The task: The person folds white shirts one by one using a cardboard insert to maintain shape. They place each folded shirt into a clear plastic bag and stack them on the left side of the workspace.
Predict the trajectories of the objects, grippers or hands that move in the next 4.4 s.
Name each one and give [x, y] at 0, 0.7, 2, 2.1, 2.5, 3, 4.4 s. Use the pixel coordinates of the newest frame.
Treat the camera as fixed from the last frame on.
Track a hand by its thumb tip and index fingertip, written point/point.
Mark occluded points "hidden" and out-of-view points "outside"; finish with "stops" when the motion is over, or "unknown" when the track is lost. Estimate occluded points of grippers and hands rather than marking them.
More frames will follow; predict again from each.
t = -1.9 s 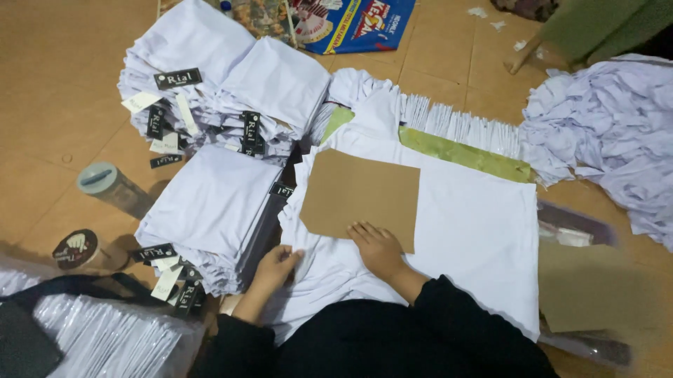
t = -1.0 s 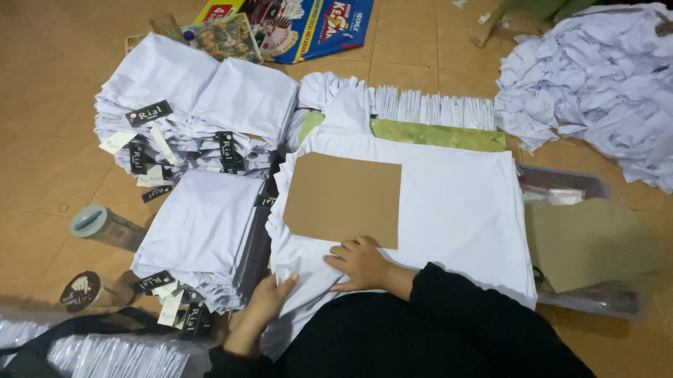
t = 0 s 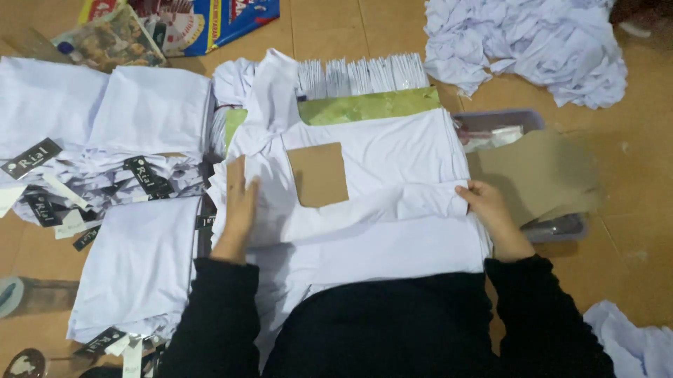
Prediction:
white long-sleeved shirt: [363, 189] [365, 195] [353, 191] [351, 185] [343, 188] [358, 200] [362, 205]
left hand: [247, 179]/[238, 162] [277, 248]/[290, 217] [278, 247]/[251, 219] [270, 249]/[246, 218] [264, 245]/[265, 234] [265, 246]/[265, 244] [315, 233]/[313, 205]
right hand: [458, 187]/[461, 185] [461, 186]/[463, 189] [277, 193]/[271, 197] [285, 166]/[278, 169] [357, 77]/[358, 69] [431, 117]/[425, 107] [410, 210]/[417, 185]

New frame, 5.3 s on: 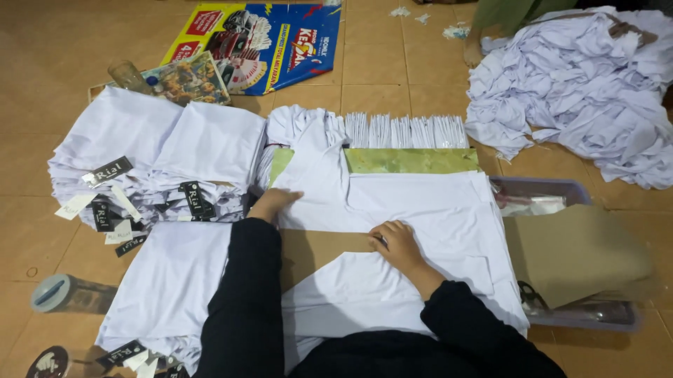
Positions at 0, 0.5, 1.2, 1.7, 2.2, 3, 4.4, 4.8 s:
white long-sleeved shirt: [384, 242] [373, 255] [387, 245] [383, 245] [372, 255] [372, 249] [379, 265] [377, 264]
left hand: [298, 188]/[288, 190] [286, 193]/[287, 199] [286, 195]/[288, 198] [284, 185]/[282, 188] [287, 193]/[282, 194] [287, 192]/[282, 197] [275, 270]/[276, 269] [279, 270]/[277, 273]
right hand: [371, 239]/[371, 233] [364, 236]/[366, 226] [436, 212]/[435, 207] [479, 225]/[475, 215] [366, 231]/[365, 224] [372, 229]/[370, 223] [498, 262]/[493, 259] [521, 248]/[514, 249]

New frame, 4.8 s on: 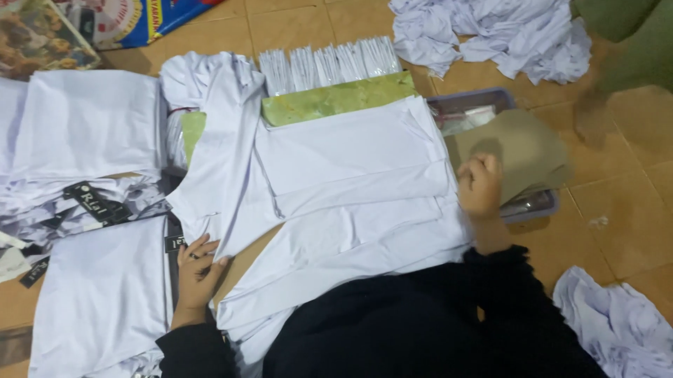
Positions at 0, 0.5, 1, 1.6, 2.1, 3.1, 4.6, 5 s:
white long-sleeved shirt: [331, 223] [333, 226] [319, 234] [323, 237] [340, 242] [345, 221] [301, 244] [277, 255]
left hand: [227, 259]/[227, 262] [227, 256]/[227, 256] [233, 260]/[226, 251] [228, 258]/[227, 249] [225, 266]/[223, 263] [327, 252]/[307, 209] [296, 232]/[300, 222] [214, 261]/[210, 247]
right hand: [464, 172]/[458, 174] [428, 179]/[453, 159] [274, 172]/[263, 164] [321, 209]/[311, 199] [466, 264]/[461, 257] [413, 196]/[417, 170] [376, 238]/[356, 230] [346, 241]/[339, 226]

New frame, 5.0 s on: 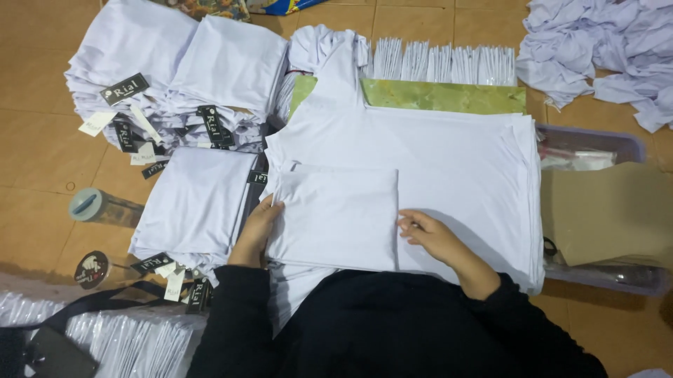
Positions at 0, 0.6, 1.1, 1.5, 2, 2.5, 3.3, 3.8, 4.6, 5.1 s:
white long-sleeved shirt: [336, 218] [328, 214] [410, 219] [412, 219] [409, 220] [418, 221] [430, 211] [423, 216] [235, 168] [195, 197]
left hand: [284, 203]/[284, 192] [269, 198]/[272, 187] [349, 200]/[345, 167] [423, 213]/[424, 183] [369, 185]/[362, 162] [359, 239]/[378, 241] [352, 196]/[367, 192] [346, 203]/[356, 189] [187, 216]/[203, 211] [171, 244]/[161, 243]
right hand: [404, 228]/[401, 214] [371, 218]/[377, 203] [462, 226]/[473, 209] [436, 206]/[444, 180] [448, 231]/[470, 201] [457, 229]/[465, 212] [477, 231]/[482, 210] [467, 235]/[474, 213] [440, 225]/[422, 212] [436, 236]/[421, 222]

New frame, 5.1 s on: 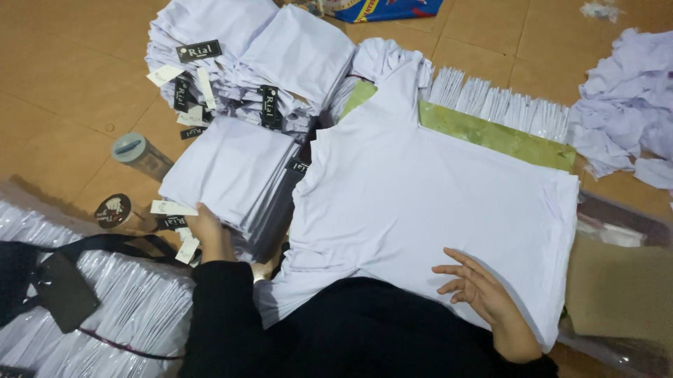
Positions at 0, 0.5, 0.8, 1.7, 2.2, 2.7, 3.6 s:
white long-sleeved shirt: [229, 168] [238, 155] stops
brown cardboard insert: [623, 289] [623, 289] [623, 289] [623, 289] [623, 289] [643, 295] outside
left hand: [198, 206]/[187, 203] [316, 208]/[303, 181] [361, 211]/[351, 183] [357, 212]/[350, 184] stops
right hand: [461, 266]/[447, 249] [514, 254]/[530, 236] [514, 280]/[538, 265] [535, 254]/[558, 236] [577, 203]/[584, 196] [629, 308]/[649, 339] outside

